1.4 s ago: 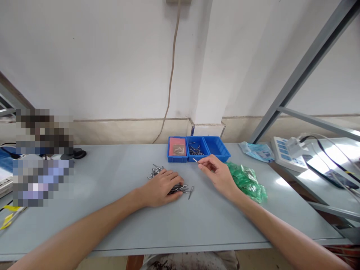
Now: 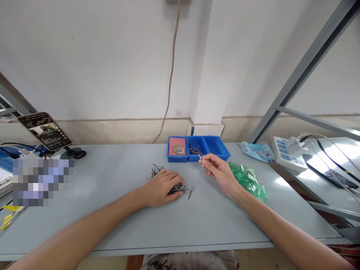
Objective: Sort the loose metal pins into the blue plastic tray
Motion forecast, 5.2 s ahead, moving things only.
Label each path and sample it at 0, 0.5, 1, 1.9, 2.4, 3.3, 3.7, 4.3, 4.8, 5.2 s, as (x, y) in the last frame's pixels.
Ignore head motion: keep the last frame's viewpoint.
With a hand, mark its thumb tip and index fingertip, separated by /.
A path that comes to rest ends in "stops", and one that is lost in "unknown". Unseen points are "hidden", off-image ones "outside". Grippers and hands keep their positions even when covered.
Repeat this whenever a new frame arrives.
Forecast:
small metal pin: (190, 194) (190, 194) (190, 194) (190, 194) (190, 194) (190, 194) (190, 194) (192, 191) (189, 184) (190, 182)
right hand: (203, 160)/(201, 163) (204, 159)/(199, 163) (201, 161)/(202, 163) (204, 159)/(202, 163) (202, 160)/(201, 163) (206, 155)/(203, 157) (191, 189)/(192, 183) (191, 186)/(193, 189) (192, 183)/(194, 183) (195, 178)/(196, 184)

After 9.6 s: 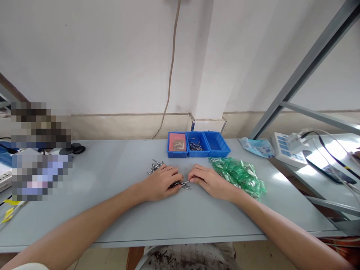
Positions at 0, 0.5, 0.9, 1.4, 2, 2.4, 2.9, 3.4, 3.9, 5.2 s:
small metal pin: (187, 181) (192, 172) (196, 164) (197, 162) (202, 153) (203, 152) (202, 155) (201, 158) (201, 153) (197, 158)
right hand: (192, 178)/(190, 183) (195, 167)/(192, 173) (199, 160)/(195, 165) (199, 159)/(202, 169) (205, 154)/(202, 158) (204, 154)/(203, 158) (200, 158)/(204, 160) (200, 159)/(205, 161) (203, 155)/(200, 158) (202, 160)/(198, 161)

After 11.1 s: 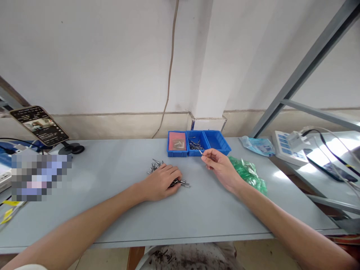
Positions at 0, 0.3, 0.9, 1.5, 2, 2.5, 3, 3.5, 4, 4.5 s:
right hand: (202, 156)/(204, 157) (201, 156)/(204, 158) (207, 151)/(207, 157) (205, 153)/(206, 157) (203, 154)/(204, 155) (206, 152)/(205, 158) (205, 153)/(205, 156) (200, 160)/(200, 160) (202, 156)/(202, 158) (205, 153)/(203, 157)

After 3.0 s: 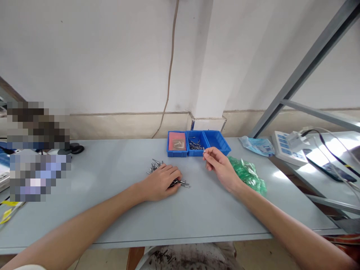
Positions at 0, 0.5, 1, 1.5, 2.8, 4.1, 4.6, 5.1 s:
small metal pin: (204, 151) (197, 157) (200, 153) (203, 150) (202, 153) (206, 150) stops
right hand: (205, 153)/(205, 156) (199, 160)/(200, 160) (202, 156)/(202, 158) (205, 153)/(203, 157) (205, 153)/(203, 161) (207, 152)/(209, 155) stops

